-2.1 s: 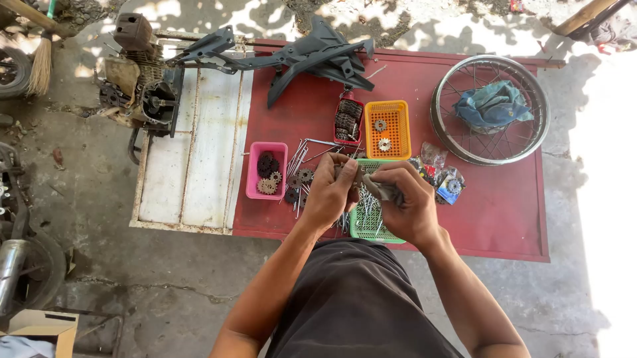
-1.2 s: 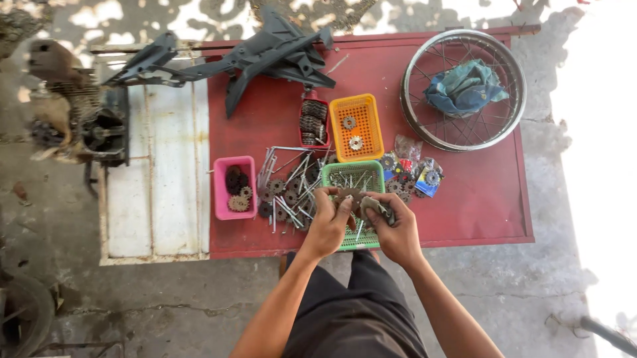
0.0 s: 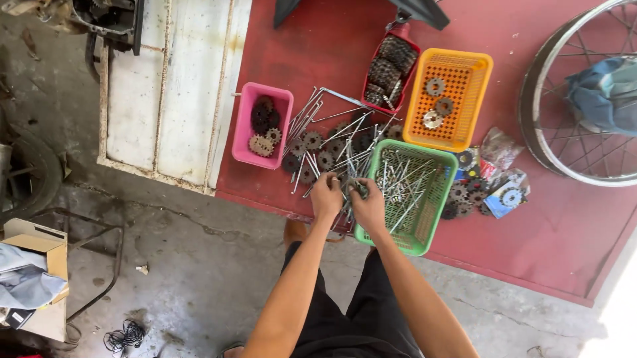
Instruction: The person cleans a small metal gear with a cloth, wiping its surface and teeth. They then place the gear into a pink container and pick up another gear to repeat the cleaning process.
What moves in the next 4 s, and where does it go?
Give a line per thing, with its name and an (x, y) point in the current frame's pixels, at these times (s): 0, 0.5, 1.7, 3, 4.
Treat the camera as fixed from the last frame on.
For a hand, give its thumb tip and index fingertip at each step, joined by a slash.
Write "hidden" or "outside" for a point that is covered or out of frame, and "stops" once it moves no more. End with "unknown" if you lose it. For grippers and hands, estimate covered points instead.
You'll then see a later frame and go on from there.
dark rusty metal gear: (296, 147) hidden hidden outside outside
grey-green cloth: (358, 188) (332, 168) (342, 288) outside outside
left hand: (334, 181)/(337, 178) (300, 155)/(300, 141) (322, 254)/(380, 252) (190, 287)/(278, 302) (316, 318)/(392, 289)
right hand: (353, 187)/(355, 181) (326, 169)/(330, 163) (344, 289)/(326, 283) (292, 355)/outside outside

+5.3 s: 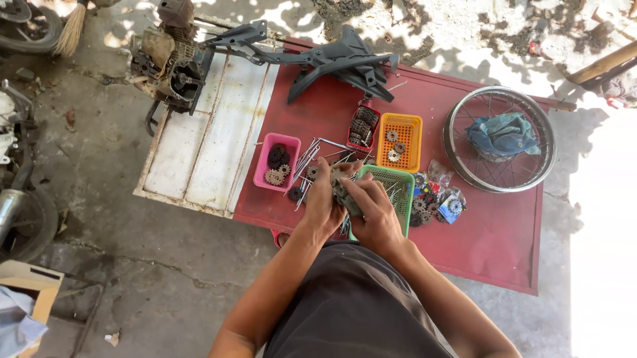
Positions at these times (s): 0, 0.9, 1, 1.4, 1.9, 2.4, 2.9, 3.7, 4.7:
dark rusty metal gear: (339, 185) (325, 171) (322, 171) (332, 180) (349, 181) (330, 183) (334, 181) (344, 183) (342, 175)
grey-green cloth: (350, 201) (336, 172) (330, 174) (338, 183) (359, 191) (362, 179) (385, 188) (387, 187) (379, 196)
left hand: (314, 159)/(345, 165) (286, 148)/(333, 143) (288, 145)/(338, 141) (308, 154)/(359, 154) (326, 151)/(376, 150) (355, 186)/(350, 177) (327, 160)/(332, 166) (344, 164)/(348, 162) (329, 152)/(344, 161)
right hand: (349, 198)/(342, 180) (346, 176)/(331, 170) (340, 171)/(325, 163) (344, 180)/(326, 175) (363, 189)/(344, 186) (353, 181)/(355, 158) (380, 182)/(381, 177) (374, 189)/(377, 180) (368, 187)/(367, 185)

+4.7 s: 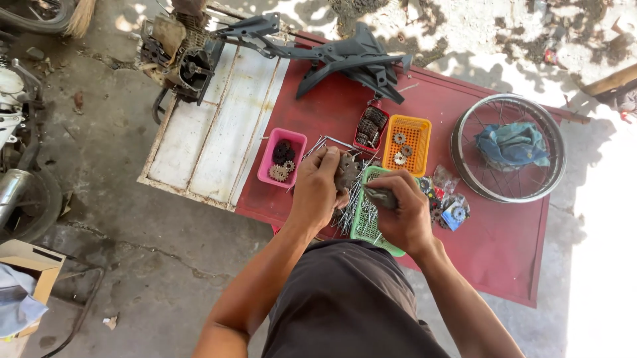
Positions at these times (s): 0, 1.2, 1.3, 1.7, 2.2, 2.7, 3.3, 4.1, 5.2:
dark rusty metal gear: (344, 172) (357, 172) (356, 170) (347, 172) (354, 176) (359, 178) (352, 171) stops
grey-green cloth: (381, 196) (394, 199) (393, 196) (399, 193) (399, 196) (391, 201) (381, 203) (388, 197) (389, 206)
left hand: (333, 147)/(348, 157) (357, 157)/(360, 154) (357, 156)/(360, 153) (346, 156)/(340, 148) (352, 155)/(360, 149) (352, 149)/(369, 152) (343, 144)/(359, 148) (349, 152)/(356, 149) (347, 152)/(356, 150)
right hand: (371, 186)/(369, 184) (377, 182)/(386, 184) (379, 183)/(386, 183) (378, 187)/(387, 183) (382, 186)/(391, 185) (380, 186)/(382, 188) (373, 183)/(369, 187) (379, 183)/(377, 183) (379, 189)/(376, 191)

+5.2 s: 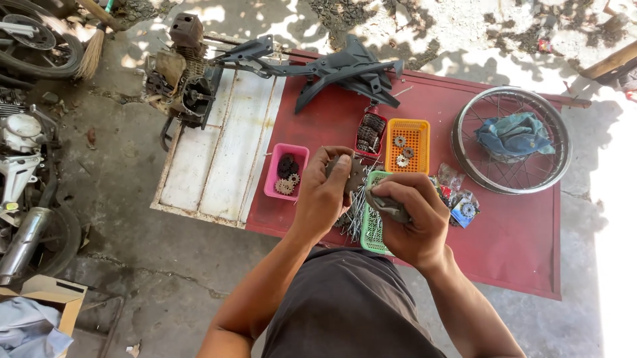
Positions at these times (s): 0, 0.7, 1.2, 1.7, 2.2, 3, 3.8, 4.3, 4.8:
dark rusty metal gear: (347, 174) (354, 173) (324, 161) (340, 171) (398, 178) (373, 189) (310, 176) (342, 173) (400, 191)
grey-green cloth: (386, 204) (398, 199) (369, 188) (369, 194) (449, 202) (414, 209) (339, 204) (370, 202) (460, 216)
left hand: (343, 157)/(351, 154) (353, 159)/(350, 158) (323, 145)/(329, 143) (341, 151)/(343, 149) (402, 164)/(402, 157) (371, 173)/(370, 173) (310, 160)/(317, 156) (335, 156)/(337, 151) (400, 175)/(399, 170)
right hand: (375, 188)/(372, 190) (388, 184)/(384, 185) (363, 176)/(359, 175) (361, 176)/(359, 177) (439, 188)/(437, 191) (407, 193)/(402, 197) (340, 191)/(331, 189) (364, 184)/(358, 186) (443, 199)/(445, 201)

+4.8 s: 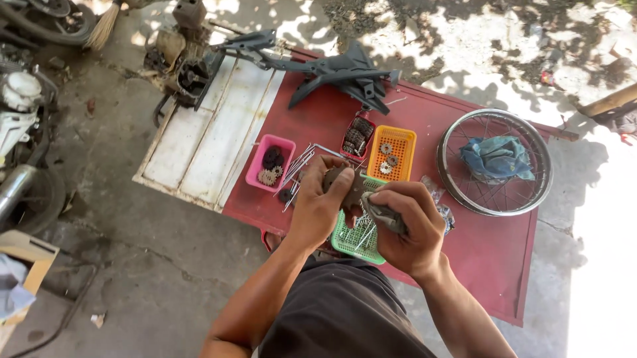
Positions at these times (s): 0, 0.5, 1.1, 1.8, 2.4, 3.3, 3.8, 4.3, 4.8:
dark rusty metal gear: (344, 187) (334, 187) (270, 155) (305, 174) (313, 173) (280, 152) (325, 171) (317, 181) (280, 167)
grey-green cloth: (384, 214) (375, 207) (306, 182) (346, 175) (357, 192) (311, 184) (356, 179) (349, 189) (310, 189)
left hand: (345, 172)/(347, 167) (335, 179)/(345, 167) (275, 149)/(284, 134) (323, 177)/(326, 170) (330, 178)/(326, 152) (283, 137)/(292, 138) (323, 155)/(327, 155) (312, 160)/(323, 157) (273, 149)/(291, 145)
right hand: (372, 196)/(373, 198) (364, 192)/(363, 193) (297, 169)/(300, 173) (331, 174)/(340, 164) (344, 183)/(345, 179) (303, 171)/(301, 167) (343, 168)/(347, 165) (333, 181)/(338, 175) (299, 175)/(299, 173)

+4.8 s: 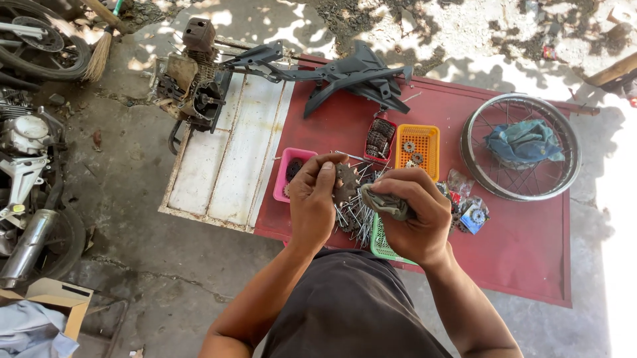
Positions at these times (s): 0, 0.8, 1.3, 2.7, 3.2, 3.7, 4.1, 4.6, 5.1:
dark rusty metal gear: (341, 183) (367, 181) (363, 178) (358, 169) (359, 178) (344, 177) (350, 175) (348, 174) (342, 183)
grey-green cloth: (385, 203) (400, 207) (413, 200) (401, 211) (400, 206) (369, 204) (394, 209) (400, 205) (380, 205)
left hand: (332, 165)/(349, 160) (350, 163)/(367, 158) (352, 164)/(352, 158) (339, 160)/(353, 149) (344, 164)/(350, 152) (328, 159)/(345, 152) (340, 160)/(347, 151) (347, 161)/(341, 151) (344, 166)/(341, 159)
right hand: (370, 190)/(373, 188) (385, 193)/(383, 192) (399, 185)/(401, 185) (388, 200)/(385, 199) (384, 191)/(386, 191) (357, 188)/(359, 188) (379, 194)/(384, 191) (391, 196)/(387, 193) (365, 196)/(374, 191)

